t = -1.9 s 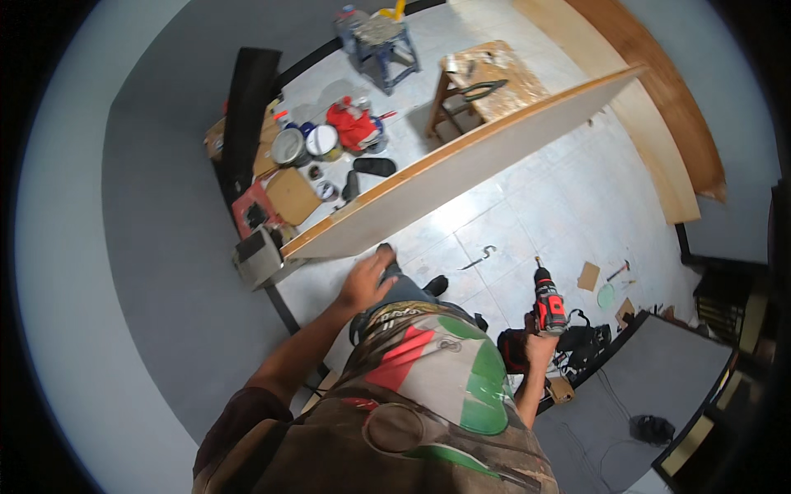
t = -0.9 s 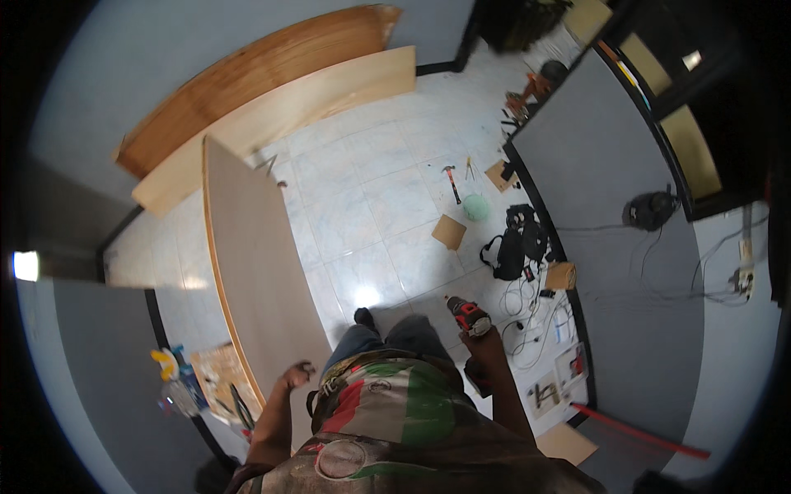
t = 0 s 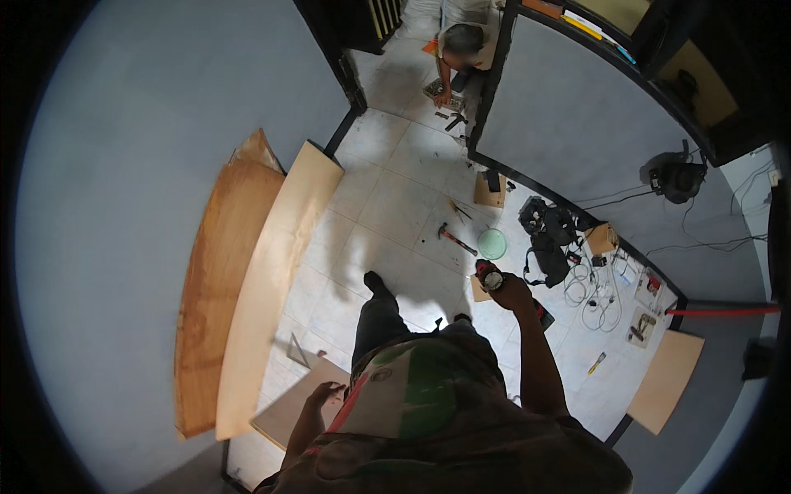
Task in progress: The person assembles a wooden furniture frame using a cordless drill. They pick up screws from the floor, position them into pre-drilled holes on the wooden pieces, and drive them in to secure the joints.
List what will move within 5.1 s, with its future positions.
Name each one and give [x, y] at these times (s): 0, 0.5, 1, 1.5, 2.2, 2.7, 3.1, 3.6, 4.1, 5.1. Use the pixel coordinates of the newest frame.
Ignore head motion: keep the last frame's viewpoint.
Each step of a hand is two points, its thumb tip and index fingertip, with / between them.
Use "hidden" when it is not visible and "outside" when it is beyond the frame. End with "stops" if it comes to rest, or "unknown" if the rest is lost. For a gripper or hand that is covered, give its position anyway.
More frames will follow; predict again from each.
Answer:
red and black cordless drill: [489, 275] [443, 351] [416, 211] [406, 215] [405, 218] [401, 222] [404, 223] stops
left hand: [345, 384]/[342, 383] [261, 237]/[263, 237] [318, 158]/[315, 159] [422, 155]/[424, 151] [436, 155]/[442, 153] [435, 159]/[436, 157] [435, 160]/[435, 159] [435, 163]/[435, 161] [440, 157]/[439, 156] [441, 151]/[442, 151]
right hand: [488, 290]/[497, 287] [428, 347]/[430, 347] [409, 217]/[413, 220] [397, 203]/[402, 209] [396, 211]/[402, 215] [393, 214]/[398, 218] [396, 216]/[402, 219] stops

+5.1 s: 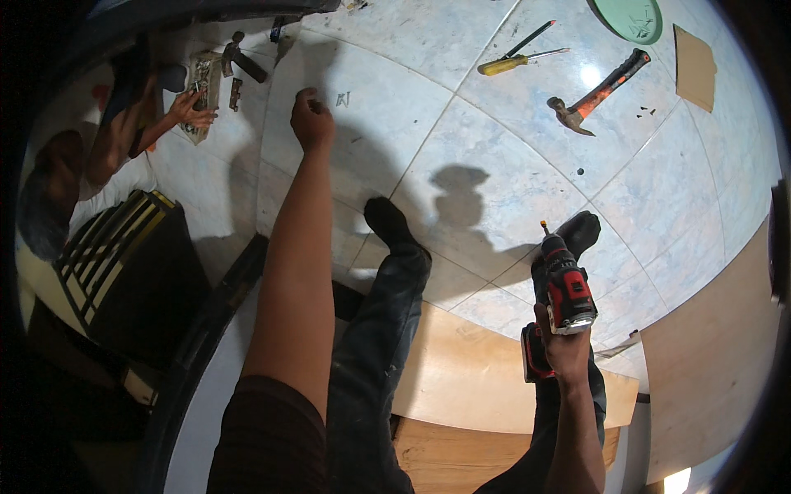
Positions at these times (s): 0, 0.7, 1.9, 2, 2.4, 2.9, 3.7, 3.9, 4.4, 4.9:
red and black cordless drill: [567, 288] [570, 288] [578, 293] [587, 298] [690, 456] [705, 415] hidden hidden hidden hidden
bunch of small metal screws: [344, 98] [348, 104] [346, 108] [352, 116] [719, 352] hidden hidden hidden hidden hidden
left hand: [320, 98]/[318, 93] [351, 105]/[345, 109] [349, 105]/[341, 116] [361, 112]/[351, 123] [732, 341]/[678, 405] unknown
right hand: [539, 312]/[553, 288] [543, 309]/[558, 283] [551, 315]/[563, 296] [564, 323]/[575, 304] [669, 484]/[692, 449] [699, 430]/[694, 419] unknown

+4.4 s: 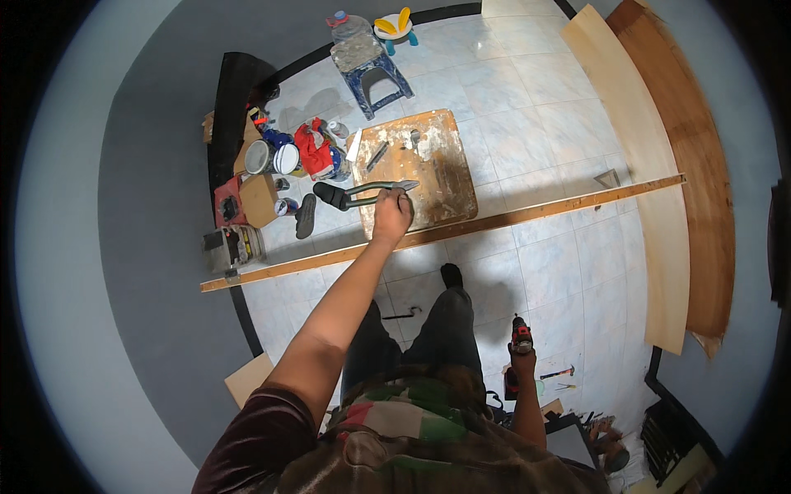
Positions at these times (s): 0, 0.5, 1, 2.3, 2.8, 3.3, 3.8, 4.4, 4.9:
red and black cordless drill: [522, 336] [449, 335] [347, 309] [251, 313] [245, 305] [246, 301] [242, 300] [242, 296] [237, 293]
left hand: [401, 198]/[402, 194] [269, 272]/[269, 266] [232, 287]/[230, 284] [243, 282]/[242, 278] stops
right hand: [508, 345]/[518, 344] [436, 348]/[448, 340] [344, 327]/[352, 318] [251, 331]/[256, 322] [244, 321]/[249, 309] [243, 317]/[251, 307] [238, 315]/[245, 304] [236, 312]/[246, 302] [233, 308]/[240, 298]

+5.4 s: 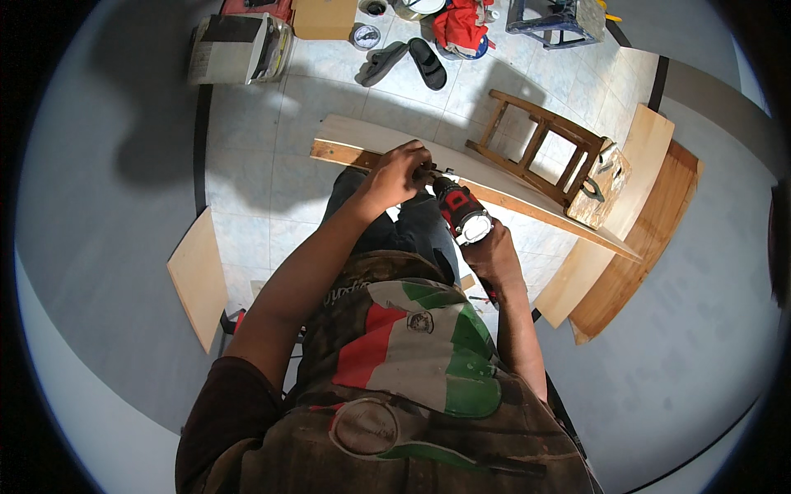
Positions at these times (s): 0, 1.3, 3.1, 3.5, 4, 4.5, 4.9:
red and black cordless drill: [463, 212] [465, 201] [469, 203] [470, 197] [477, 203] [493, 257] [464, 240]
left hand: [426, 177]/[426, 164] [429, 174]/[426, 158] [423, 174]/[425, 165] [423, 171]/[427, 163] [423, 175]/[422, 159] [431, 170]/[419, 154] [410, 173]/[413, 150]
right hand: [465, 234]/[464, 218] [484, 225]/[469, 180] [478, 225]/[469, 183] [480, 219]/[471, 200] [474, 231]/[475, 203] [475, 274]/[488, 254] [461, 266]/[465, 248]

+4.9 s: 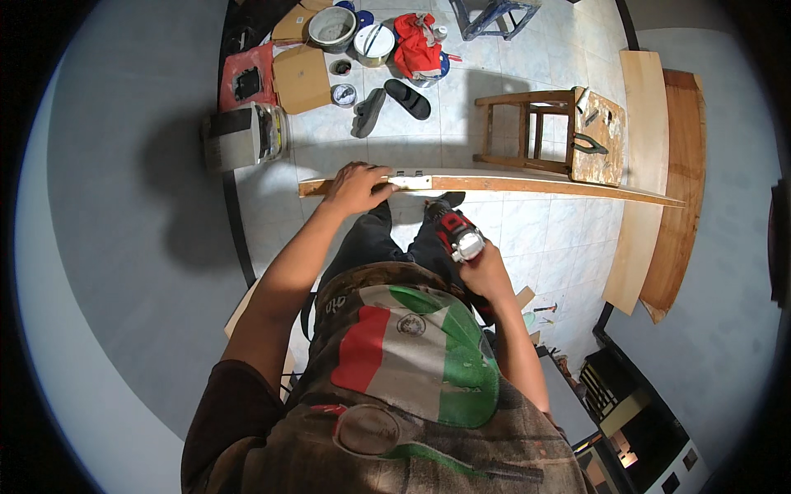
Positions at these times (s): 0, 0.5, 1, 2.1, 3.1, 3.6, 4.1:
red and black cordless drill: [457, 233] [441, 198] [441, 194] [441, 192] [441, 192] [444, 190] [447, 194]
right hand: [461, 259]/[462, 241] [443, 222]/[444, 204] [442, 217]/[444, 193] [455, 210]/[446, 187] [455, 212]/[440, 182] [463, 209]/[443, 178] [469, 211]/[452, 182]

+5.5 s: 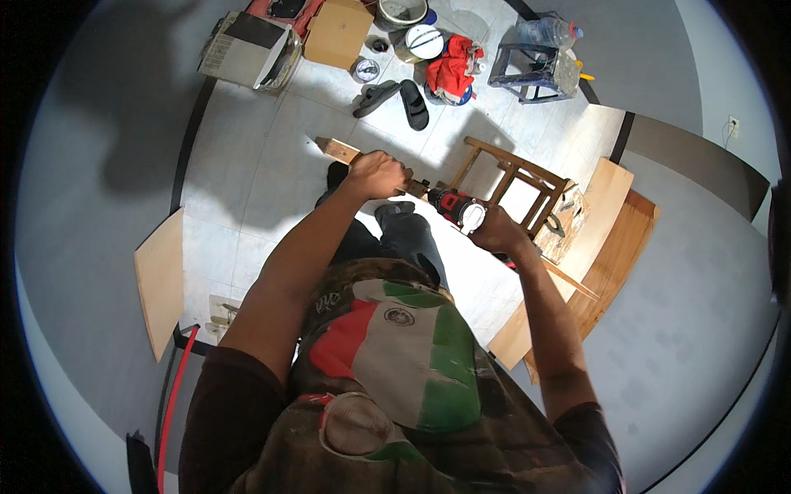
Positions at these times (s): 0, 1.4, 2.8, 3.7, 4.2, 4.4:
red and black cordless drill: [457, 209] [487, 253] [521, 272] [498, 276] [510, 306] [509, 313]
left hand: [400, 187]/[399, 176] [387, 174]/[382, 158] [386, 198]/[405, 166] [403, 183]/[395, 163] [524, 236]/[528, 220] [553, 246]/[555, 239]
right hand: [466, 226]/[461, 203] [470, 268]/[487, 261] [509, 286]/[524, 280] [489, 295]/[497, 280] [500, 314]/[502, 309] [499, 318]/[497, 317]

